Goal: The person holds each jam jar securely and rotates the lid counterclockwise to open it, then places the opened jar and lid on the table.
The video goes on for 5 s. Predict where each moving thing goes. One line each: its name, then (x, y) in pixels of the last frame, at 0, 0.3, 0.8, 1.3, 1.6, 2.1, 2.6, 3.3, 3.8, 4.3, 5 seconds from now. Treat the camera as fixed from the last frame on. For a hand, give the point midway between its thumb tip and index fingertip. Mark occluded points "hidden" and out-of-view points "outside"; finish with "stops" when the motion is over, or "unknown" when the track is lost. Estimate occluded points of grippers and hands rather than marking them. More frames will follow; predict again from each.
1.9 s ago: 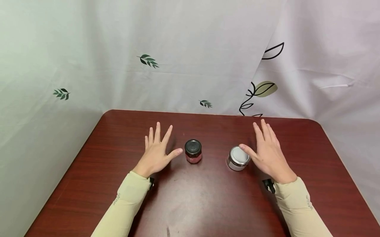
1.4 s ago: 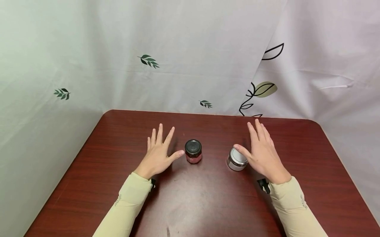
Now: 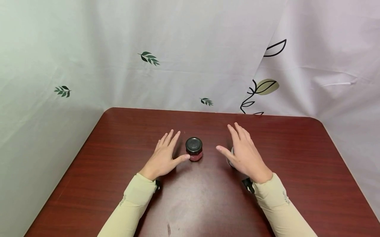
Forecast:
small glass jam jar with red label: (194, 153) (194, 153) (194, 153) (194, 153) (194, 153) (194, 153) (192, 152) (190, 151) (189, 151) (189, 149) (189, 147)
right hand: (221, 136) (216, 137) (206, 139) (199, 139) (196, 141) (191, 143) (189, 144) (188, 144) (188, 144) (188, 143) (188, 140)

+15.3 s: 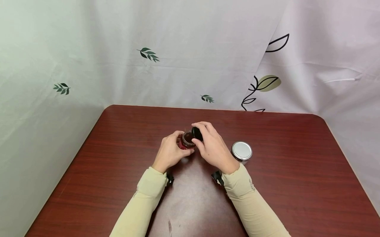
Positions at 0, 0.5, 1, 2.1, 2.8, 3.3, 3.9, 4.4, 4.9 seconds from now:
black jar lid with white inside: (197, 134) (199, 133) (200, 133) (200, 133) (199, 135) (199, 137) (199, 138) (198, 141) (197, 143)
left hand: (186, 142) (185, 142) (184, 142) (183, 140) (182, 139) stops
right hand: (190, 132) (191, 131) (194, 130) (193, 132) (193, 133) (193, 135) (193, 137) (192, 139) (192, 142)

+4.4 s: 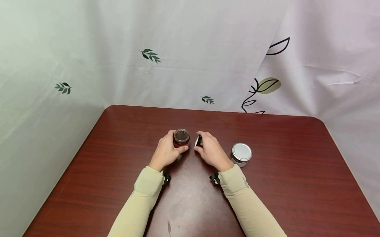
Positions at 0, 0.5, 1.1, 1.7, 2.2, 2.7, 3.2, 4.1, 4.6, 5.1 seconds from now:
right hand: (193, 140) (192, 143) (193, 144) (194, 145) (194, 148) (194, 149) (194, 146) (199, 140) (207, 139) (214, 139)

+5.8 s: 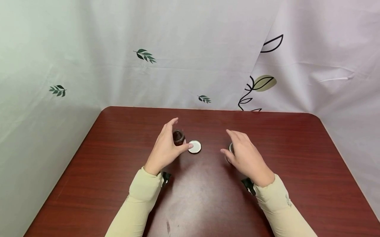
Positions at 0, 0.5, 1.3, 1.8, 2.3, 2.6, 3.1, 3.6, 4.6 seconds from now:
left hand: (181, 131) (189, 133) (207, 138) (215, 142) (221, 146) (223, 147) (226, 151) (229, 153) (231, 155)
right hand: (223, 141) (231, 143) (236, 145) (239, 146) (238, 146) (237, 146) (236, 147) stops

